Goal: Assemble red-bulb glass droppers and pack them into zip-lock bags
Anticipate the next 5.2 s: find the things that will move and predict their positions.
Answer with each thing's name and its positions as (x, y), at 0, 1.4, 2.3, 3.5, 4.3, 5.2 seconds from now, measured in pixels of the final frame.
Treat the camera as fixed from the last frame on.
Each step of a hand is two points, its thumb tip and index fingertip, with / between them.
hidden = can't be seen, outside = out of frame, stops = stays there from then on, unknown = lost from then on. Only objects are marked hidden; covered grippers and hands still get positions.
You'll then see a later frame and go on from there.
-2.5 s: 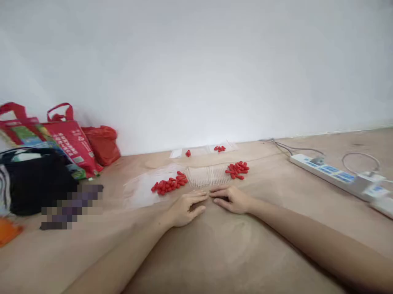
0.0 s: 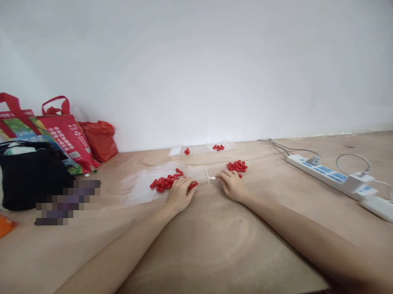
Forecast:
red rubber bulb: (193, 185) (200, 189) (201, 191) (217, 161) (214, 165) (214, 165)
clear glass dropper tube: (212, 179) (208, 189) (207, 191) (224, 168) (217, 176) (217, 176)
left hand: (195, 188)/(197, 185) (201, 190)/(203, 193) (204, 192)/(204, 195) (189, 182)/(187, 177) (199, 176)/(198, 176) (203, 167)/(202, 168)
right hand: (220, 180)/(215, 179) (211, 190)/(208, 192) (209, 190)/(209, 195) (225, 170)/(221, 169) (226, 169)/(227, 169) (226, 166)/(222, 163)

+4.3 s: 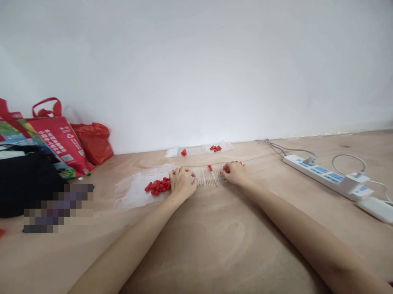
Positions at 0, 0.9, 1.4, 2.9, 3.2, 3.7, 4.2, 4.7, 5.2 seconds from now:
red rubber bulb: (226, 169) (222, 164) (210, 183) (210, 192) (209, 193) (208, 176) (217, 161) (214, 167) (214, 167)
clear glass dropper tube: hidden (204, 166) (197, 187) (201, 192) (202, 194) (200, 184) (209, 181) (217, 177) (217, 177)
left hand: (195, 178)/(194, 178) (200, 170)/(199, 170) (191, 189)/(194, 190) (193, 195)/(201, 194) (194, 195)/(203, 195) (198, 193)/(201, 186) (176, 184)/(176, 180) (180, 183)/(185, 181) (184, 184)/(187, 182)
right hand: (223, 171)/(225, 171) (222, 168)/(219, 165) (208, 186)/(209, 179) (207, 196)/(204, 195) (205, 198)/(203, 197) (206, 179)/(206, 172) (217, 164)/(215, 162) (225, 164)/(225, 164) (219, 167)/(220, 169)

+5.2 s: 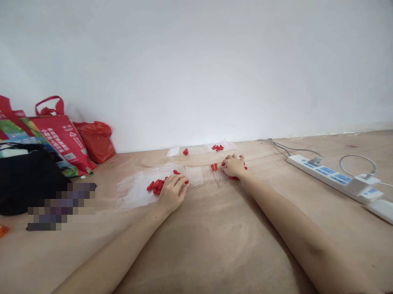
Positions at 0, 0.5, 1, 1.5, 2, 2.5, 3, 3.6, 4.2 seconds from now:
red rubber bulb: (186, 182) (190, 187) (189, 189) (189, 189) (192, 188) (193, 190) (196, 191) (197, 195) (198, 201)
clear glass dropper tube: hidden (228, 191) (228, 191) (228, 195) (221, 192) (225, 188) (208, 192) (207, 195) (209, 198)
left hand: (186, 184)/(189, 182) (191, 190)/(193, 188) (190, 191)/(193, 190) (190, 192)/(193, 190) (191, 192)/(190, 194) (194, 191)/(198, 189) (197, 193)/(201, 192) (200, 196)/(201, 198) (204, 200)/(203, 202)
right hand: (221, 167)/(223, 168) (221, 165)/(224, 170) (233, 192)/(237, 190) (232, 209)/(236, 192) (219, 191)/(228, 192) (231, 192)/(233, 196) (217, 195)/(217, 197) (215, 196)/(214, 200) (214, 198)/(213, 202)

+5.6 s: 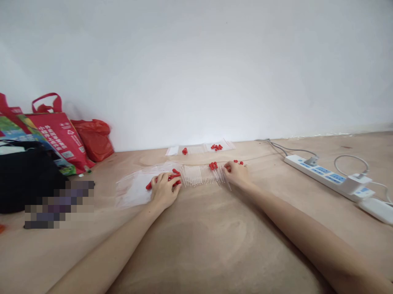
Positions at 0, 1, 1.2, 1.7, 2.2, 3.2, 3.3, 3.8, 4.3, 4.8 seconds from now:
red rubber bulb: hidden (179, 184) (187, 186) (193, 186) (195, 193) (197, 197) (197, 194) (220, 164) stops
clear glass dropper tube: (227, 180) (227, 174) (213, 176) (203, 186) (204, 192) (205, 196) (204, 195) (223, 173) hidden hidden
left hand: (179, 184)/(180, 181) (183, 182)/(185, 182) (189, 187)/(190, 181) (192, 188)/(196, 187) (196, 193)/(199, 196) (199, 198)/(202, 199) (197, 195)/(201, 192) (179, 188)/(176, 186) (175, 185)/(175, 183) (171, 183)/(180, 173)
right hand: (223, 168)/(225, 169) (229, 178)/(230, 178) (223, 180)/(218, 178) (217, 190)/(208, 187) (214, 193)/(207, 193) (210, 198)/(210, 203) (210, 198)/(211, 201) (225, 170)/(224, 167) (210, 174)/(213, 176) (209, 176)/(209, 176)

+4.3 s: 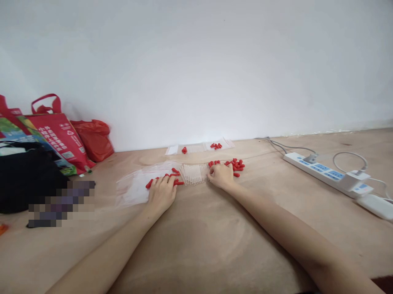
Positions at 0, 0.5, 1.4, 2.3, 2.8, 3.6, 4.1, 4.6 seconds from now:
red rubber bulb: hidden (171, 175) (191, 188) (195, 194) (196, 197) (221, 161) hidden hidden
clear glass dropper tube: hidden (207, 171) (205, 185) (206, 193) (207, 196) (227, 167) hidden hidden
left hand: (175, 184)/(175, 182) (171, 182)/(180, 172) (192, 191)/(195, 183) (197, 194)/(200, 195) (200, 198)/(202, 200) (177, 182)/(177, 181) stops
right hand: (210, 173)/(212, 175) (209, 175)/(209, 175) (217, 190)/(210, 188) (215, 193)/(209, 193) (212, 196)/(212, 200) (227, 166)/(226, 164) (215, 168)/(216, 170) (210, 172)/(209, 173)

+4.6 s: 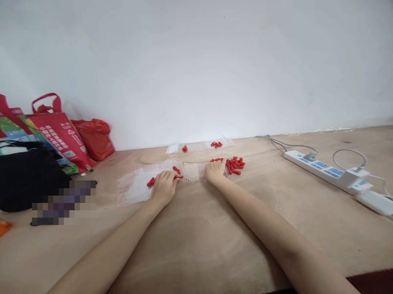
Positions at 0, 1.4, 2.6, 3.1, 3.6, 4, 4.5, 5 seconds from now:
red rubber bulb: (179, 176) (195, 190) (197, 195) (221, 160) hidden hidden hidden hidden
clear glass dropper tube: (206, 170) (206, 190) (206, 195) (225, 167) hidden hidden hidden hidden
red rubber bulb: hidden hidden hidden hidden hidden (176, 175) (188, 182) (197, 189)
clear glass dropper tube: hidden hidden hidden hidden hidden (205, 169) (216, 175) (208, 187)
left hand: (178, 179)/(179, 179) (197, 191)/(200, 193) (200, 197)/(203, 197) (176, 181)/(176, 178) (177, 180)/(176, 178) (178, 177)/(177, 177) (190, 183)/(190, 180) (200, 192)/(195, 189)
right hand: (210, 170)/(209, 171) (216, 190)/(217, 194) (213, 198)/(213, 203) (225, 165)/(224, 165) (211, 168)/(212, 170) (209, 170)/(208, 170) (221, 179)/(220, 179) (217, 192)/(212, 191)

